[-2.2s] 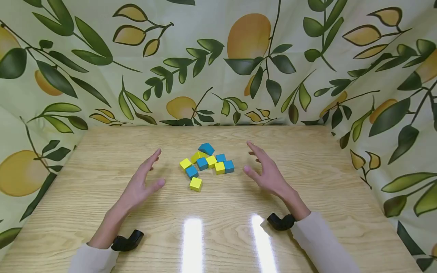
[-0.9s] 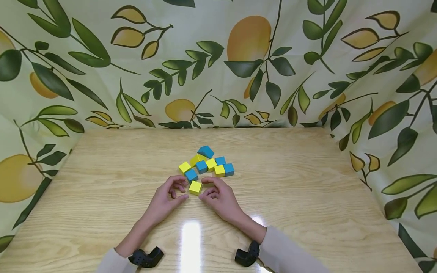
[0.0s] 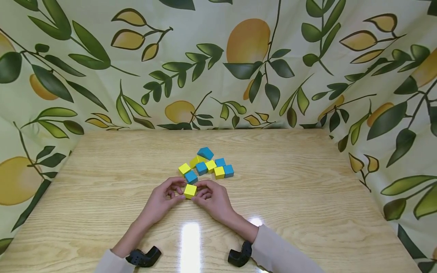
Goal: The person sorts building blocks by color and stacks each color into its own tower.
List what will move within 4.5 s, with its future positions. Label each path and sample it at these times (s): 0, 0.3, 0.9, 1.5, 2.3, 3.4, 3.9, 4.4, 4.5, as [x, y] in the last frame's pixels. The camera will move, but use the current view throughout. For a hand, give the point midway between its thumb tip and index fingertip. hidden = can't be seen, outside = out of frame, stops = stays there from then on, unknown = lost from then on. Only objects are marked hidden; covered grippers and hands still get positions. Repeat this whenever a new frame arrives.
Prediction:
yellow cube block: [190, 191] [180, 193] [170, 194] stops
yellow cube block: [219, 172] [219, 172] [219, 172] [219, 172] [216, 176] [210, 185] [211, 183] [197, 189] [196, 190]
left hand: [186, 190] [180, 194] [169, 195] stops
right hand: [195, 194] [185, 196] [176, 197] [222, 180] [219, 178] [214, 186] [214, 185] [201, 190] [199, 190]

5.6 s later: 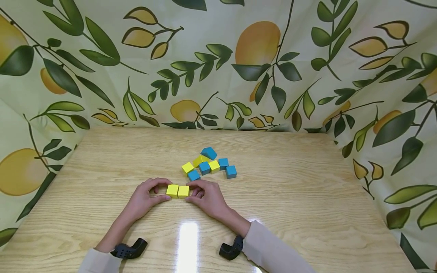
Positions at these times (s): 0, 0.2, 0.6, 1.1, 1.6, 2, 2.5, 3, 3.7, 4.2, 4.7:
right hand: [187, 194] [186, 194] [186, 194] [186, 193] [187, 193] [194, 191] [214, 176] [219, 166] [215, 167] stops

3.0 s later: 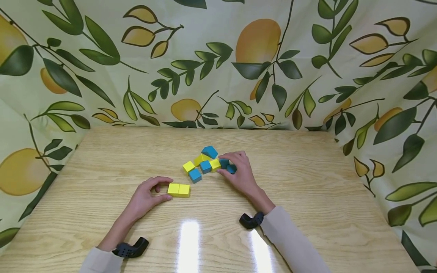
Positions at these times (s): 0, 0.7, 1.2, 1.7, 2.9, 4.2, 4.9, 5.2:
yellow cube block: [215, 165] [215, 165] [215, 167] [216, 167] [204, 164] [173, 185] stops
right hand: [220, 165] [216, 166] [215, 168] [215, 169] [204, 167] [172, 189] stops

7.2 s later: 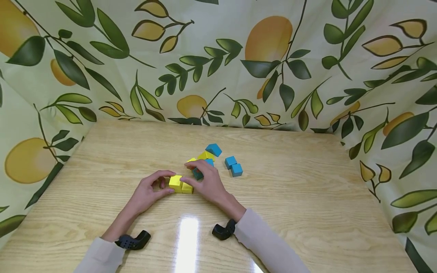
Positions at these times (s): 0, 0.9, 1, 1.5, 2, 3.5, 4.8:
yellow cube block: [192, 162] [192, 162] [193, 162] [194, 161] [194, 161] [190, 177] [186, 182]
right hand: [185, 174] [193, 161] [193, 160] [197, 160] [196, 161] [192, 178] [189, 184]

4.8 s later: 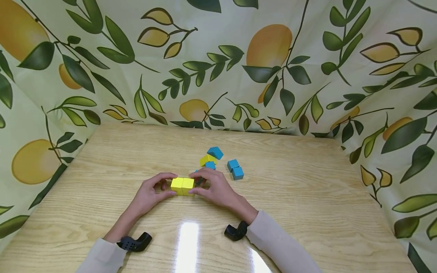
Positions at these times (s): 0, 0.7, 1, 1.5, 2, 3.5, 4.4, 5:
yellow triangular block: [208, 159] [208, 159] [205, 160] [204, 156] [208, 155] [185, 173] [181, 180] [181, 179]
right hand: [190, 186] [209, 157] [208, 157] [206, 155] [210, 156] [187, 174] [180, 182] [181, 181]

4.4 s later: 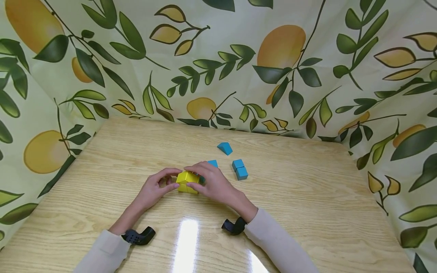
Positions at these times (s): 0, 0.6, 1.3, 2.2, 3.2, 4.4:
left hand: [181, 180] [181, 180] [181, 180] [188, 174] [244, 184] [240, 179]
right hand: [186, 179] [187, 179] [187, 179] [238, 165] [252, 173] [245, 177]

